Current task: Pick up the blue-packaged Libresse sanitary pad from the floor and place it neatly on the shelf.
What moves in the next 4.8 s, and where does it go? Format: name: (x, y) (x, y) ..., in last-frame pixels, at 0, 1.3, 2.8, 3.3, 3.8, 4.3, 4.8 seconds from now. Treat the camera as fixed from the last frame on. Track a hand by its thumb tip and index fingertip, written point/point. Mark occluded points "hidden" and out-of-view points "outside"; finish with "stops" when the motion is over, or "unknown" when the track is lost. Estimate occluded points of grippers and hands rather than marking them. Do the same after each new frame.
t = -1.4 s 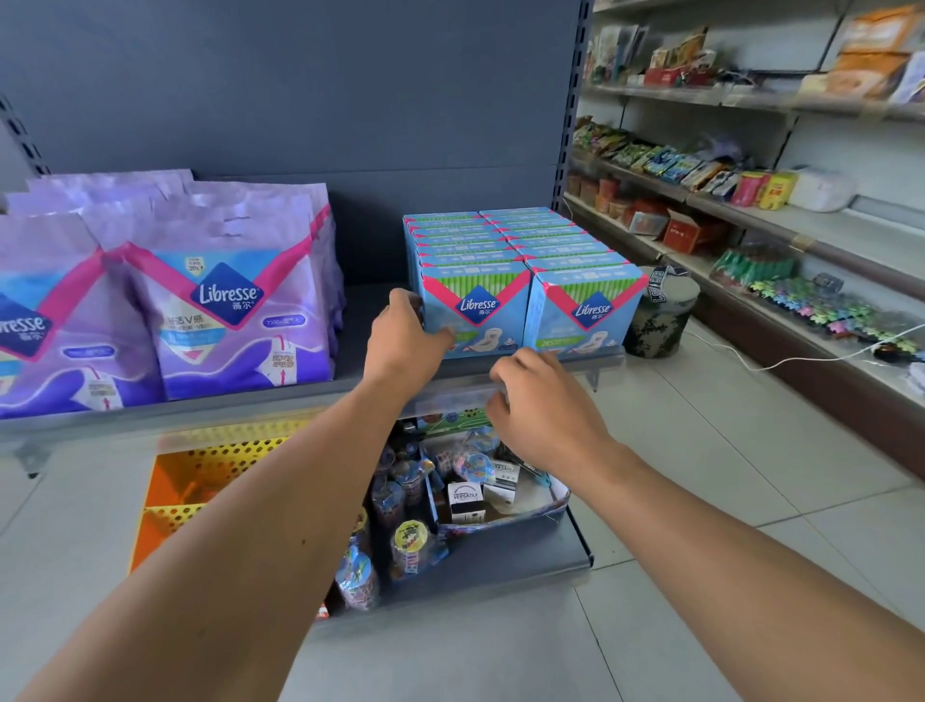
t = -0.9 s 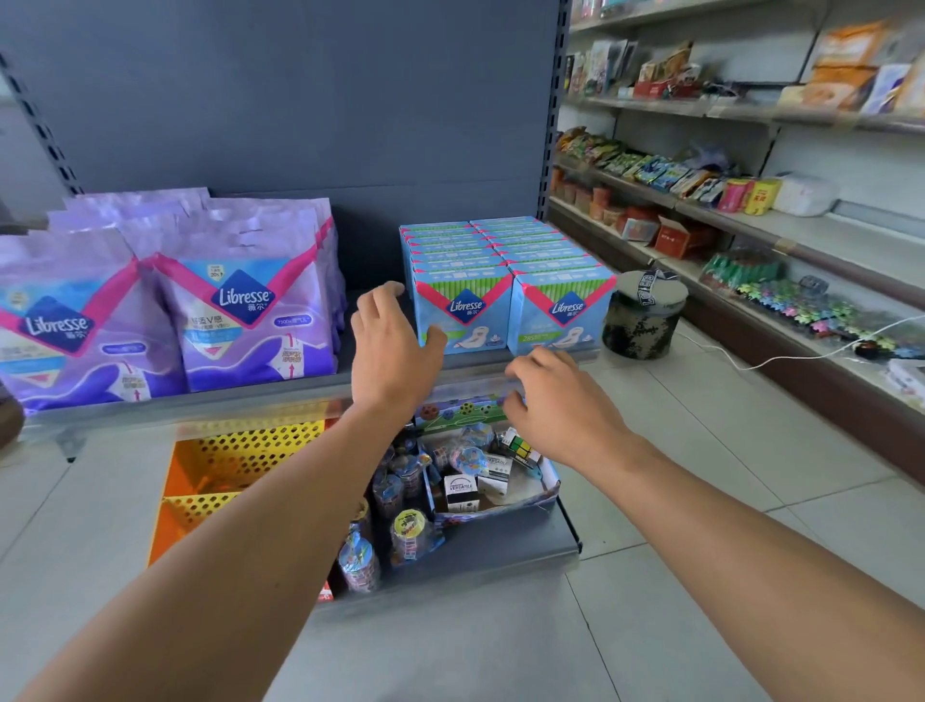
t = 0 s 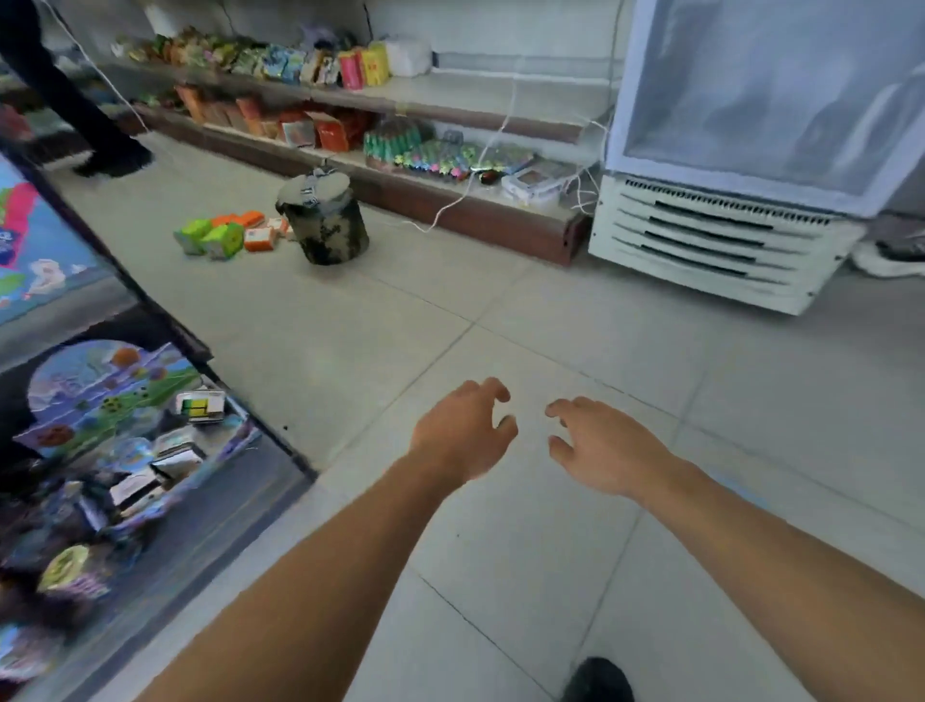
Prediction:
blue Libresse pad pack: hidden (608, 418) outside outside outside outside outside
left hand: (513, 408)/(506, 388) (577, 424)/(588, 449) outside outside outside outside outside
right hand: (548, 433)/(545, 403) (605, 438)/(611, 408) outside outside outside outside outside/(13, 211)

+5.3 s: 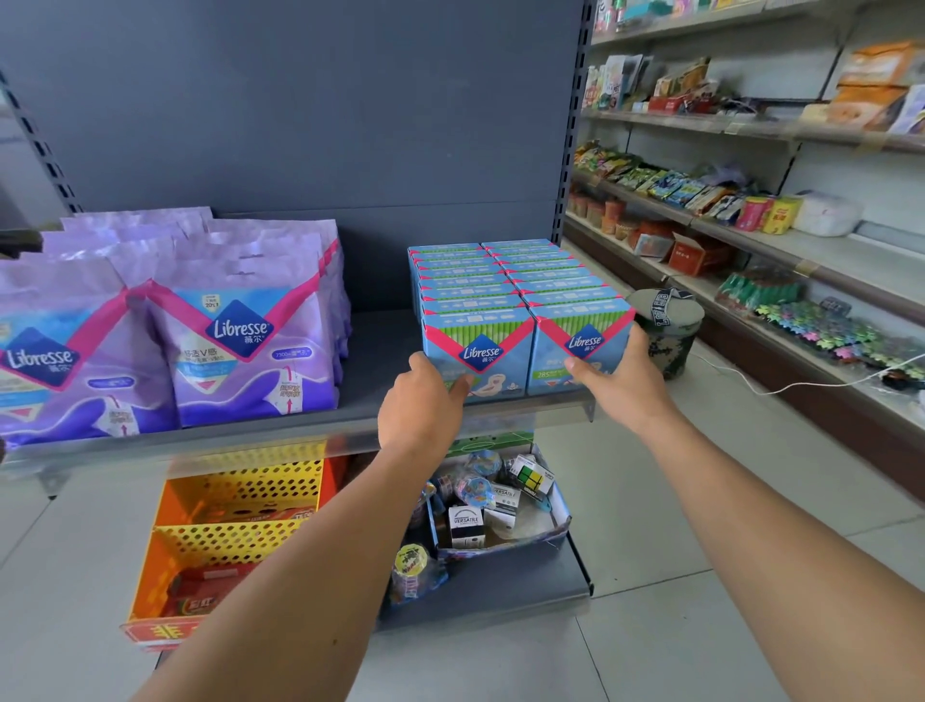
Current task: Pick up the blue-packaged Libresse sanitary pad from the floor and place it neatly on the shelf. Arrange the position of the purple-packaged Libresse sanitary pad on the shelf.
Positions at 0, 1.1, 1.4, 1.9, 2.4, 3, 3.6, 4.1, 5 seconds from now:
purple Libresse pad bag: hidden hidden hidden hidden (327, 239) (334, 219) (325, 185) (325, 182) (293, 208)
left hand: (465, 372)/(430, 375) (377, 356)/(365, 324) (309, 325)/(308, 299) (280, 208)/(283, 199) (272, 218)/(278, 230) (258, 230)/(260, 240) (304, 199)/(296, 194) (274, 201)/(279, 200) (269, 232)/(290, 240)
right hand: (566, 361)/(607, 323) (539, 350)/(549, 310) (419, 310)/(418, 283) (366, 233)/(365, 228) (334, 269)/(337, 260) (367, 187)/(373, 195) (296, 113)/(302, 130) (359, 191)/(396, 179) (299, 181)/(293, 176)

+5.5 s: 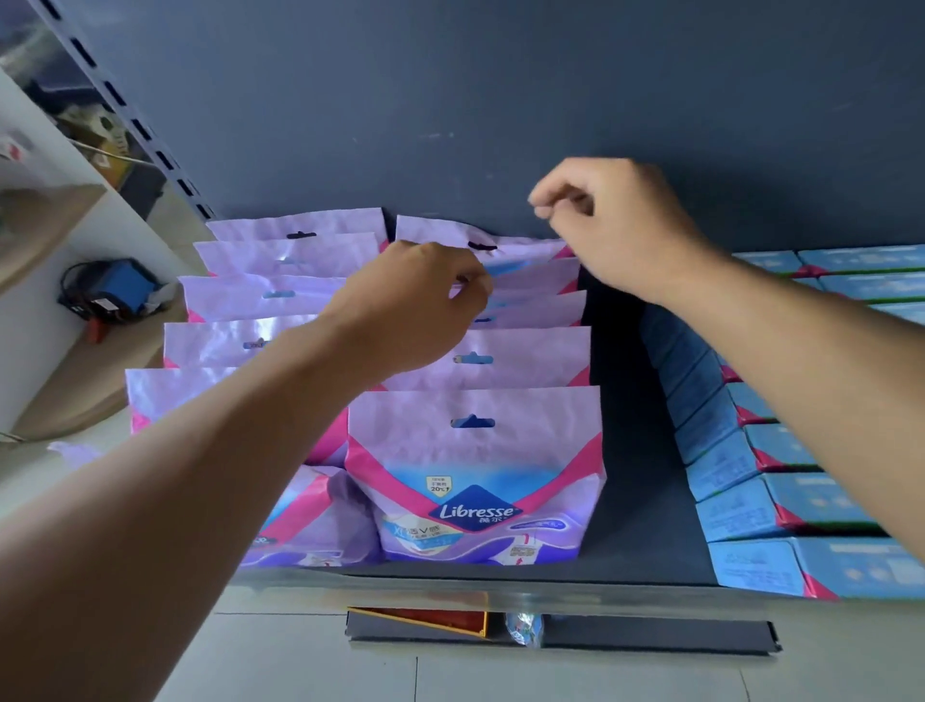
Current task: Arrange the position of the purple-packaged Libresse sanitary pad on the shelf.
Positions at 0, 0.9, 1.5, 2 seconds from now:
purple Libresse pad bag: (477, 485) (477, 485) (488, 470) (487, 473)
purple Libresse pad bag: (296, 518) (296, 518) (262, 483) (260, 488)
left hand: (476, 270)/(475, 293) (223, 534)/(23, 465) (277, 527)/(198, 443) (274, 551)/(160, 466)
right hand: (561, 211)/(533, 206) (550, 510)/(633, 385) (490, 513)/(527, 442) (486, 526)/(567, 441)

